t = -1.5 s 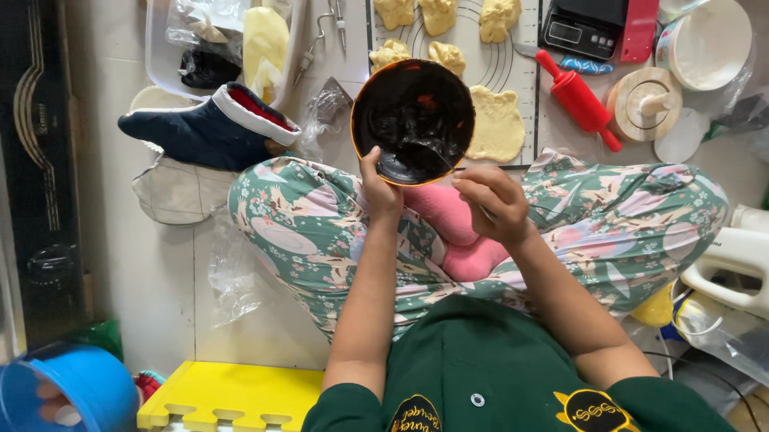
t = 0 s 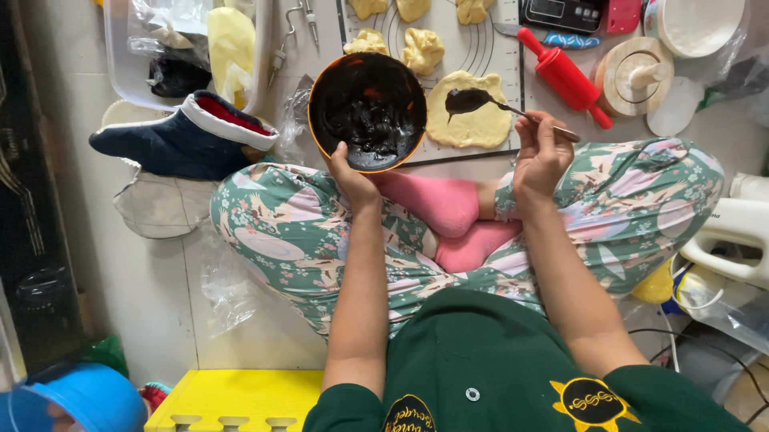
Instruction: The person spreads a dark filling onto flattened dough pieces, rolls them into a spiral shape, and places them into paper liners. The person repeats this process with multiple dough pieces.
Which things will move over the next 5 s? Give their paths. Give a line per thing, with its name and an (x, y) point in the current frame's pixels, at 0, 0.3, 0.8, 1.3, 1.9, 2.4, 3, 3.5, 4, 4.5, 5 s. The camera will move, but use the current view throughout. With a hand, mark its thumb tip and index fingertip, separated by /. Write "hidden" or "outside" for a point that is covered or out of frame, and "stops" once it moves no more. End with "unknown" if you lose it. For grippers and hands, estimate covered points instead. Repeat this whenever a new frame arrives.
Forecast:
orange bowl of dark filling: (368, 112) (368, 112) (371, 113) (376, 114) (380, 116) (391, 125) (380, 118) (398, 117) (393, 117) (391, 116) (399, 126)
metal spoon: (509, 109) (501, 109) (500, 113) (503, 113) (533, 102) (487, 136) (533, 120) (482, 111) (504, 102) (523, 121) (441, 123)
left hand: (339, 128)/(330, 121) (342, 137)/(338, 129) (341, 134)/(343, 130) (348, 134)/(341, 127) (351, 136)/(341, 124) (358, 144)/(354, 131) (348, 143)/(343, 129) (358, 146)/(356, 131) (358, 146)/(340, 126) (355, 143)/(328, 116) (363, 141)/(346, 109)
right hand: (549, 118)/(536, 116) (537, 118)/(529, 117) (533, 123)/(527, 122) (537, 124)/(533, 123) (574, 117)/(567, 116) (525, 134)/(521, 135) (589, 124)/(580, 127) (482, 130)/(488, 122) (555, 121)/(536, 109) (552, 123)/(541, 120) (446, 116)/(451, 121)

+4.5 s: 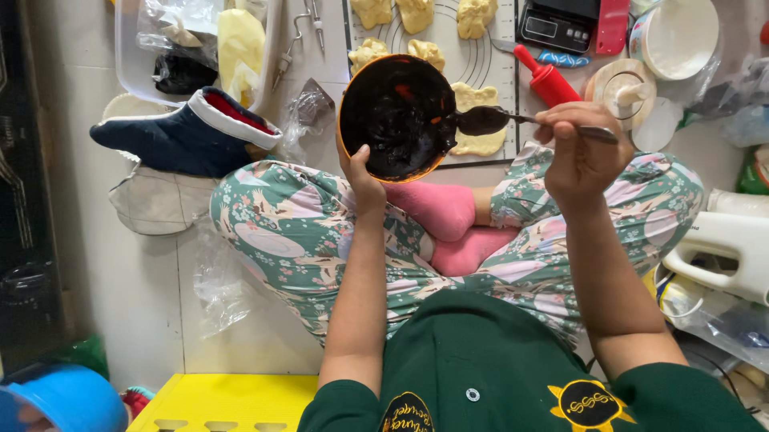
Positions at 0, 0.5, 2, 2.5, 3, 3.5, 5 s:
orange bowl of dark filling: (398, 118) (405, 128) (375, 116) (378, 114) (383, 115) (391, 119) (393, 120)
metal spoon: (530, 120) (451, 121) (522, 124) (525, 122) (523, 124) (551, 108) (543, 104)
left hand: (361, 142)/(336, 115) (370, 140)/(354, 109) (349, 133)/(348, 130) (351, 134)/(349, 130) (355, 134)/(354, 130) (360, 139)/(349, 125) (362, 146)/(352, 122)
right hand: (558, 121)/(546, 120) (456, 115)/(461, 119) (553, 138)/(565, 143) (552, 132)/(568, 137) (550, 132)/(567, 136) (592, 123)/(607, 131) (599, 95)/(576, 103)

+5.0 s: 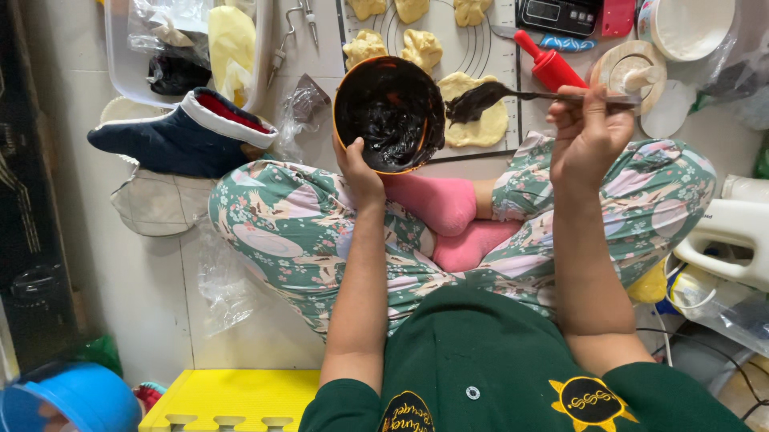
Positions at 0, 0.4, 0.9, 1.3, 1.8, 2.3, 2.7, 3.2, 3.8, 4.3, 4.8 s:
orange bowl of dark filling: (388, 115) (374, 114) stops
metal spoon: (541, 95) (503, 111) (500, 113) (502, 111) (500, 110) (508, 109) (511, 110) (517, 110) (513, 109) (515, 109) (523, 107)
left hand: (356, 143)/(346, 119) (346, 137)/(330, 123) (349, 138)/(330, 124) (346, 133)/(332, 121) (349, 135)/(335, 123) (350, 134)/(334, 121) (351, 136)/(333, 122) (348, 137)/(336, 124) stops
right hand: (599, 84)/(576, 93) (533, 112)/(541, 117) (529, 114)/(541, 120) (533, 115)/(544, 120) (527, 119)/(536, 123) (540, 118)/(552, 123) (542, 116)/(555, 121) (549, 117)/(562, 122) (545, 114)/(558, 120) (546, 116)/(557, 122) (552, 115)/(564, 122)

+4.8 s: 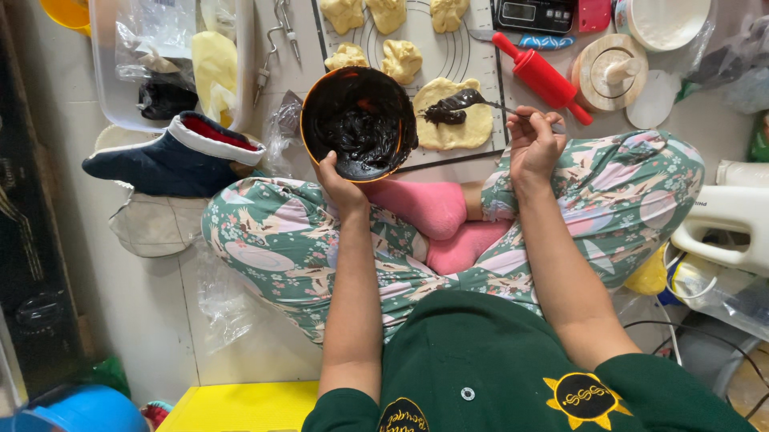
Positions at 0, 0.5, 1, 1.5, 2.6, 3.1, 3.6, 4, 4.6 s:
metal spoon: (505, 108) (501, 113) (499, 116) (487, 116) (488, 114) (506, 113) (507, 113) (514, 112) (515, 115)
right hand: (535, 114)/(547, 120) (527, 114)/(541, 120) (520, 114)/(530, 123) (505, 115)/(514, 123) (515, 115)/(523, 125) (526, 111)/(535, 123) (528, 110)/(537, 120) (534, 110)/(543, 119) (535, 112)/(544, 123)

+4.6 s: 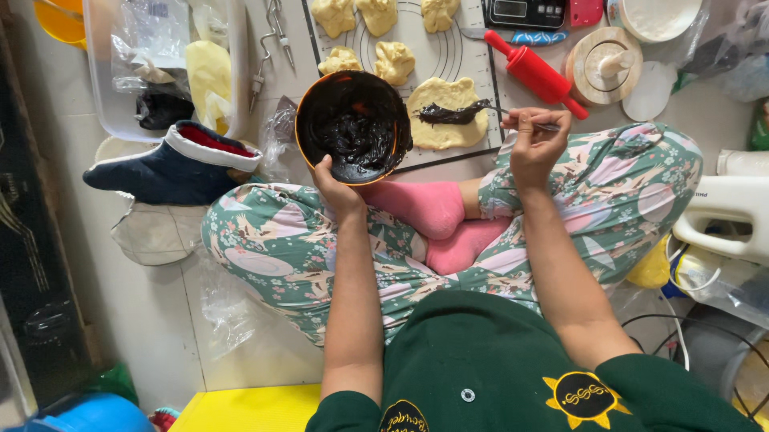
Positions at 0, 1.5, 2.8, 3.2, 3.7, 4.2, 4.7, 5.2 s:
orange bowl of dark filling: (352, 128) (353, 129) (353, 128) (352, 128) (371, 128) (375, 123) (290, 93) (173, 93)
metal spoon: (507, 113) (488, 113) (512, 110) (500, 109) (498, 108) (437, 100) (339, 15) (176, 39)
left hand: (325, 137)/(323, 135) (326, 144)/(325, 140) (325, 143)/(323, 139) (329, 146)/(323, 139) (341, 152)/(328, 132) (346, 151)/(337, 134) (297, 150)/(260, 132) (189, 135)/(150, 147)
right hand: (526, 109)/(536, 120) (505, 112)/(515, 121) (531, 109)/(540, 119) (518, 108)/(528, 119) (545, 108)/(552, 116) (422, 152)/(432, 106) (354, 98)/(345, 65) (226, 97)/(242, 65)

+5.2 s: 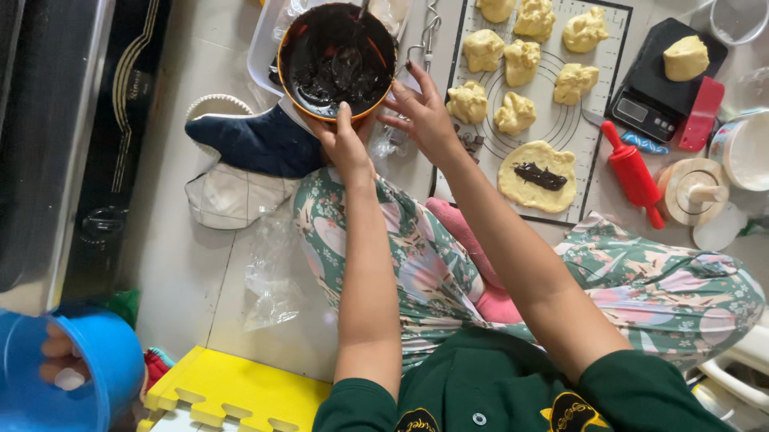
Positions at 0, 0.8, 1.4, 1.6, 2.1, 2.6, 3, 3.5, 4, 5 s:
knife with blue patterned handle: (625, 134) (625, 134) (625, 134) (625, 134) (625, 134) (625, 134) (625, 134) (625, 134) (625, 134) (534, 185)
red rolling pin: (633, 175) (633, 175) (633, 175) (633, 175) (633, 175) (633, 175) (633, 175) (633, 175) (647, 172) (649, 182)
small chocolate chunk: hidden hidden hidden hidden hidden hidden (479, 153) (514, 177) (527, 162) (493, 162)
left hand: (343, 106)/(295, 100) (354, 120)/(323, 116) (349, 116)/(317, 121) (347, 119)/(315, 121) (462, 166)/(464, 153) (460, 156)/(463, 147) (477, 159)/(480, 149) (506, 181)/(510, 170) (526, 169)/(531, 161) (490, 172)/(496, 161)
right hand: (396, 87)/(408, 63) (412, 109)/(366, 90) (371, 99)/(396, 89) (398, 112)/(412, 91) (494, 154)/(493, 139) (504, 148)/(505, 139) (547, 177)/(553, 167) (515, 186)/(524, 177) (651, 152)/(645, 144) (538, 197)/(541, 198)

